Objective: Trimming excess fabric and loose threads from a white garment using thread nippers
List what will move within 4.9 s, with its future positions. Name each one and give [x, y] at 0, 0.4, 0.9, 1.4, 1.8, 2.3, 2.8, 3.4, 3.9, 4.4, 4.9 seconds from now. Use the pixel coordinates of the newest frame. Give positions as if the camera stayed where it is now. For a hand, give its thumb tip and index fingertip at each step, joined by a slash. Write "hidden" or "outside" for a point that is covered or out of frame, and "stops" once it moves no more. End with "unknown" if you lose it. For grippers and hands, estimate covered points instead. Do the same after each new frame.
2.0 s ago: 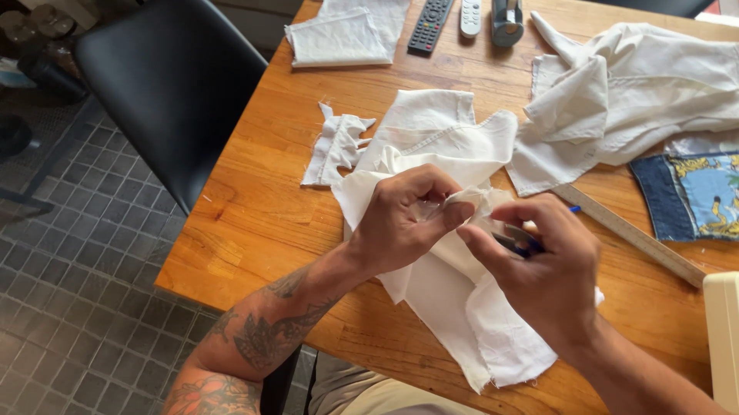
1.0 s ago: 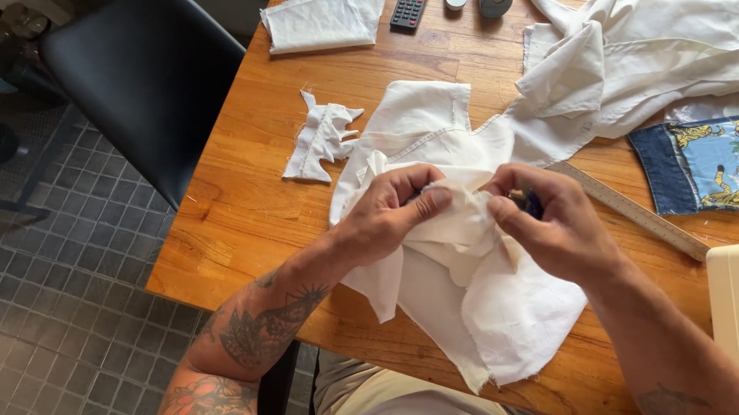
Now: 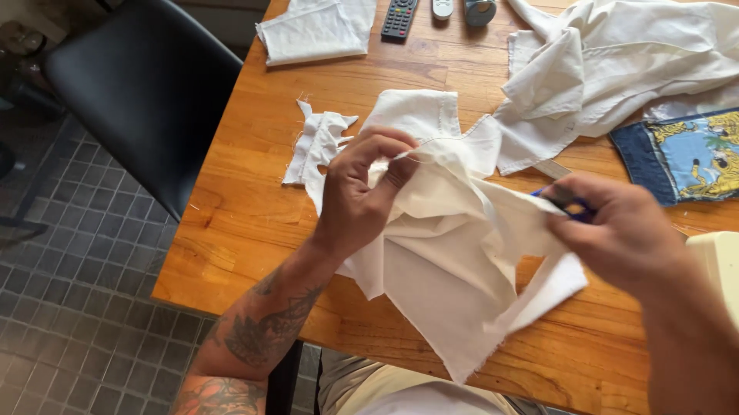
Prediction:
white garment: [445, 225] [461, 233] [441, 226] [441, 223] [454, 221] [461, 217] [484, 228] [467, 221] [459, 224] stops
blue-handled thread nippers: [568, 204] [645, 207] [526, 293] [537, 272] [567, 252] [610, 272] [619, 272] [526, 291] [506, 288] stops
left hand: [414, 159]/[413, 163] [400, 147]/[396, 158] [401, 136]/[399, 154] [407, 117]/[415, 132] [483, 228]/[460, 229] [490, 264]/[481, 260] [544, 310]/[520, 300] [496, 272]/[484, 270] [490, 265]/[498, 259] [487, 266]/[500, 256] [485, 267]/[501, 253]
right hand: [542, 221]/[537, 210] [612, 213]/[626, 203] [470, 317]/[490, 242] [481, 285]/[498, 252] [519, 239]/[519, 237] [554, 256]/[566, 246] [559, 249]/[557, 242] [548, 296]/[509, 304] [507, 303]/[505, 314] [492, 285]/[497, 301] [490, 279]/[504, 316]

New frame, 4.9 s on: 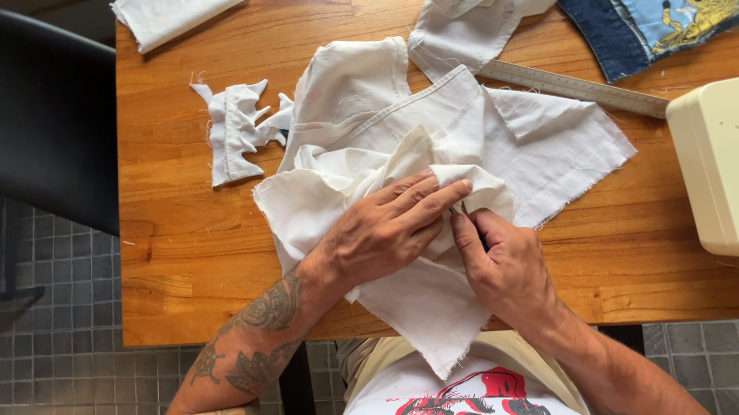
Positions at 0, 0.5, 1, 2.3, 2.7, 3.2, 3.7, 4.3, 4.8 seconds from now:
blue-handled thread nippers: [473, 228] [468, 223] [466, 222] [464, 218] stops
left hand: [443, 214]/[456, 193] [433, 212]/[453, 191] [437, 213]/[435, 212] [439, 213]/[451, 198] [441, 213]/[457, 192] [440, 214]/[450, 204] [441, 212]/[460, 190] [443, 214]/[459, 195] [440, 213]/[463, 188]

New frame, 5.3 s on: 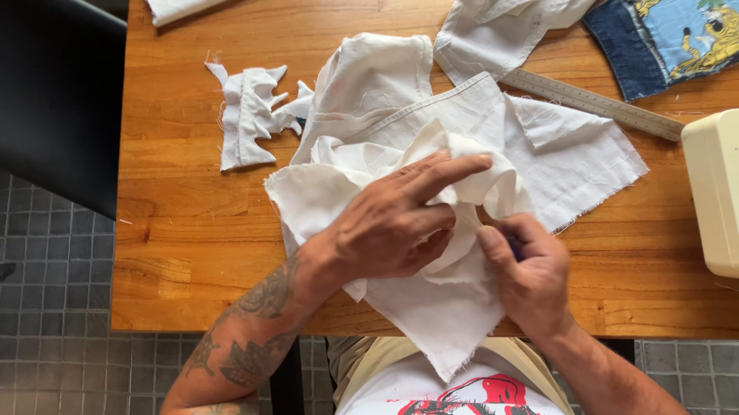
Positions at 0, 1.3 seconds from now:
white garment: [420, 175] [418, 205]
blue-handled thread nippers: [506, 239] [634, 279]
left hand: [451, 221]/[434, 228] [458, 249]/[451, 244]
right hand: [485, 237]/[488, 244] [612, 251]/[604, 246]

